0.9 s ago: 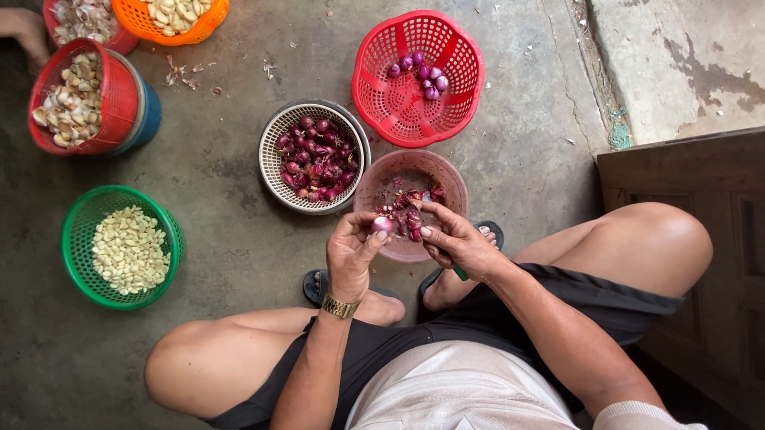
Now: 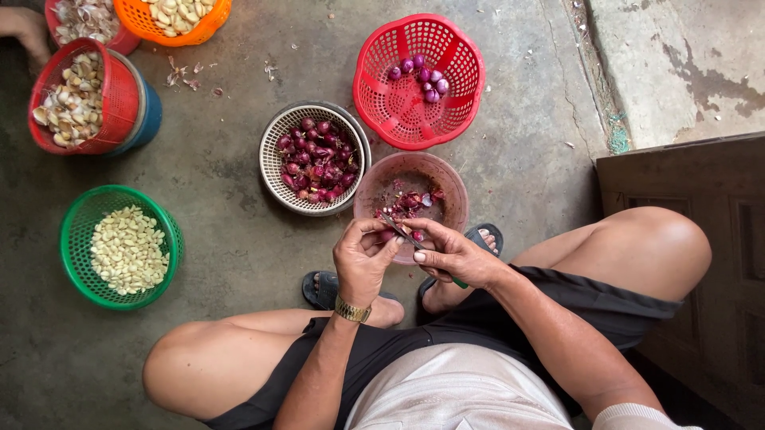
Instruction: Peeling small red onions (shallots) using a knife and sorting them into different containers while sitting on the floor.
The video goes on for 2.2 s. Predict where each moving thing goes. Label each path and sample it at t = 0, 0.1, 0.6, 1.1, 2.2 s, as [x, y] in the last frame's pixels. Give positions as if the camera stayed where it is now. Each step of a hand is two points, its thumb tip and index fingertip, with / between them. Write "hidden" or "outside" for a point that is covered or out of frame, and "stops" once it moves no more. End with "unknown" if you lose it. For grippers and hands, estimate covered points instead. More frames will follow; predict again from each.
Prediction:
left hand: [401, 240]/[385, 229] [410, 242]/[394, 232] [374, 225]/[379, 211] [395, 238]/[385, 223] [389, 237]/[388, 216]
right hand: [418, 255]/[402, 221] [418, 249]/[404, 224] [420, 243]/[407, 204] [416, 255]/[397, 221] [427, 249]/[407, 207]

